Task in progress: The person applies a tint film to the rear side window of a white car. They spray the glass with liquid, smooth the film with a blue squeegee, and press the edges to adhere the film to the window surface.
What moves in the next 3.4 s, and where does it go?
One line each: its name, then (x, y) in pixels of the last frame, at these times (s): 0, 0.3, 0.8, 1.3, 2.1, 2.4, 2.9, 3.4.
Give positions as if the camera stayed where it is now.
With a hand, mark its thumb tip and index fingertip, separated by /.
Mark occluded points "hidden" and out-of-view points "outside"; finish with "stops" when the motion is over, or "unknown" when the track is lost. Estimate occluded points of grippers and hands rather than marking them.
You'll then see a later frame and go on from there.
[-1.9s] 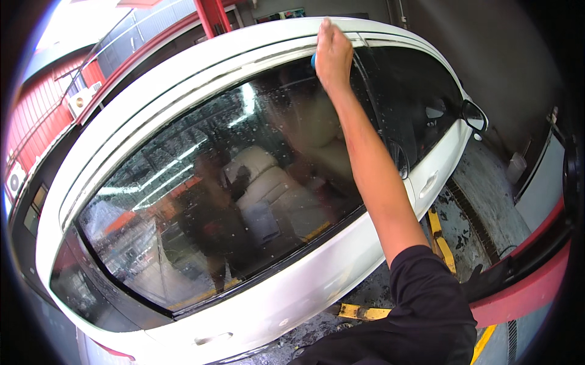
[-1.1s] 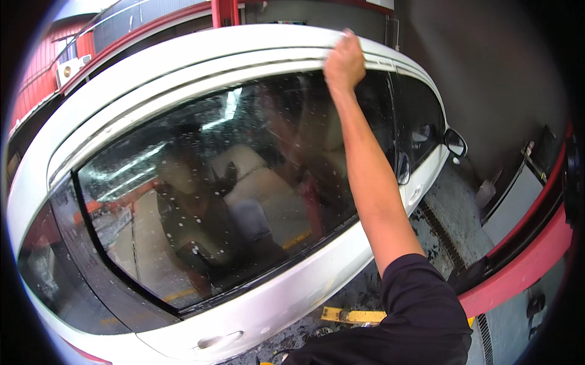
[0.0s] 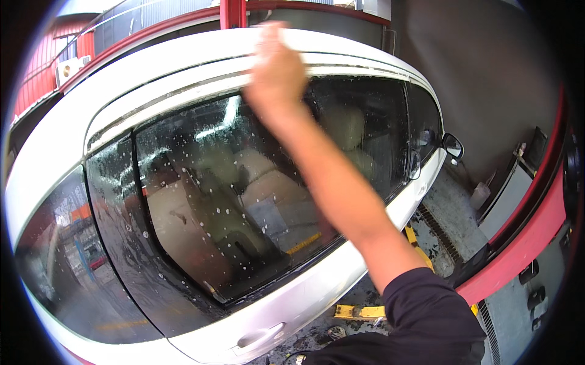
left hand: outside outside outside (211, 351)/(201, 346) (203, 328)/(189, 322) (214, 324)/(199, 319) (232, 336)/(216, 332) outside
right hand: (266, 36)/(269, 38) (256, 36)/(254, 27) (317, 35)/(312, 28) (374, 45)/(372, 41) (401, 55)/(402, 52) (395, 54)/(398, 50) (410, 60)/(410, 58) (275, 73)/(270, 52)

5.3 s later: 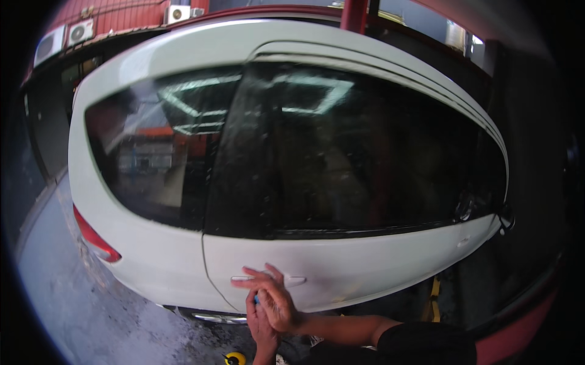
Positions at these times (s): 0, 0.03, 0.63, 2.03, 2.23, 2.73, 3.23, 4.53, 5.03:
small blue squeegee: (257, 298) (265, 297) (291, 284) (353, 77) (343, 72) (383, 73) hidden (451, 105) (458, 108)
left hand: (258, 300)/(259, 287) (266, 295)/(265, 283) (283, 276)/(278, 266) (354, 84)/(360, 71) (344, 78)/(341, 67) (388, 73)/(383, 69) (406, 81)/(404, 77) (443, 110)/(452, 106) (453, 113)/(463, 110)
right hand: (261, 291)/(246, 287) (268, 284)/(254, 276) (389, 82)/(390, 58) (475, 178)/(481, 170) (469, 184)/(474, 175) (469, 184)/(474, 176) (469, 180)/(474, 175) (461, 203)/(465, 199) (460, 207)/(464, 203)

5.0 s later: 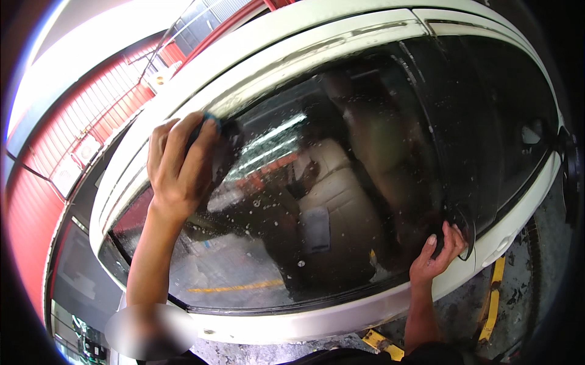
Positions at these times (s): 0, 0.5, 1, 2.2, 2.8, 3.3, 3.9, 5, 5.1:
small blue squeegee: (208, 123) (307, 63) hidden (404, 38) (349, 46) (338, 51) (344, 50) stops
left hand: (220, 135)/(223, 114) (301, 90)/(317, 62) (361, 59)/(380, 41) (411, 37)/(413, 33) (352, 51)/(354, 44) (331, 57)/(329, 48) (339, 56)/(331, 50) (341, 54)/(332, 45) (343, 54)/(333, 45)
right hand: (435, 237)/(447, 223) (427, 241)/(437, 228) (425, 247)/(433, 234) (420, 250)/(424, 240) (428, 226)/(437, 214) (426, 33)/(427, 27) (430, 37)/(428, 31) (429, 30)/(425, 23) (430, 36)/(425, 27)

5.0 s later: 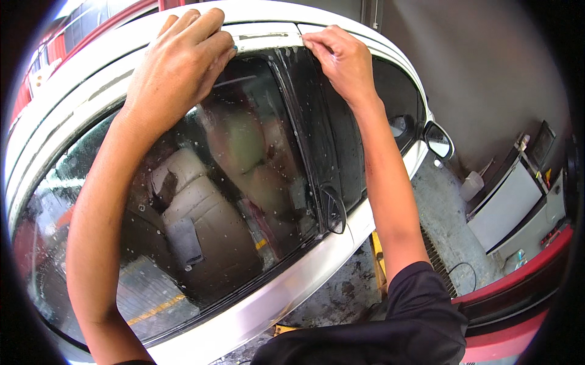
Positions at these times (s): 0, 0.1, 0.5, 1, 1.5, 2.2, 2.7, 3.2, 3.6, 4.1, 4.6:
small blue squeegee: (234, 49) (235, 49) (233, 50) hidden hidden hidden (257, 49) (299, 37) (291, 39) (280, 43) hidden
left hand: (228, 52)/(223, 43) (230, 52)/(224, 43) (232, 52)/(223, 46) (233, 51)/(218, 48) (228, 56)/(217, 54) (224, 59)/(214, 55) (244, 51)/(243, 40) (290, 34)/(293, 30) (291, 39)/(291, 33) (277, 44)/(282, 40) (246, 50)/(255, 44)
right hand: (309, 42)/(308, 36) (309, 46)/(307, 39) (303, 39)/(311, 36) (304, 33)/(317, 36) (308, 37)/(319, 42) (308, 36)/(318, 38) (315, 36)/(319, 44) (333, 97)/(332, 110) (331, 105)/(332, 115) (332, 115)/(334, 126) (308, 62)/(315, 60)

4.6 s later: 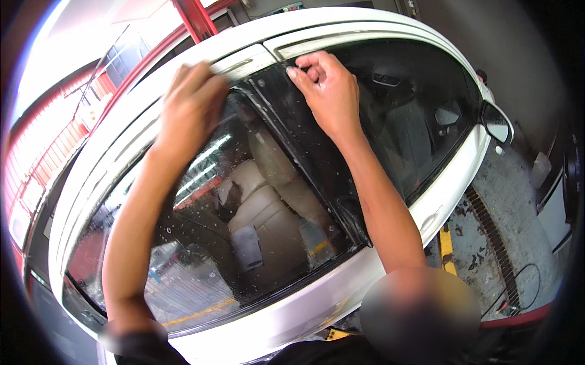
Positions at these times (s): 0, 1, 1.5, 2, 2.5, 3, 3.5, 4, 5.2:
small blue squeegee: hidden hidden hidden (68, 259) (98, 282) (62, 264) (61, 273) (61, 276) hidden
left hand: (220, 88)/(224, 81) (162, 149)/(162, 136) (95, 223)/(90, 217) (71, 266)/(66, 259) (111, 288)/(94, 285) (77, 277)/(61, 276) (82, 282)/(67, 282) stops
right hand: (293, 73)/(302, 68) (249, 58)/(262, 57) (234, 61)/(247, 58) (183, 108)/(198, 94) (94, 287)/(93, 271) (65, 267)/(59, 261) (65, 278)/(62, 273) (62, 276)/(60, 276) (63, 269)/(62, 273)

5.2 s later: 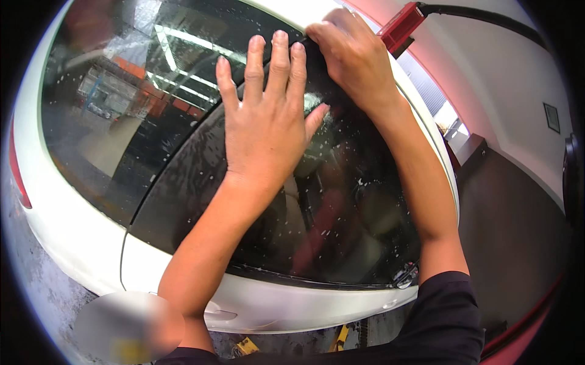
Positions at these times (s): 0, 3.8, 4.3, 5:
small blue squeegee: hidden hidden (438, 219) (417, 256)
right hand: (326, 44)/(320, 36) (447, 204)/(448, 204) (446, 206)/(447, 206) (427, 247)/(425, 244)

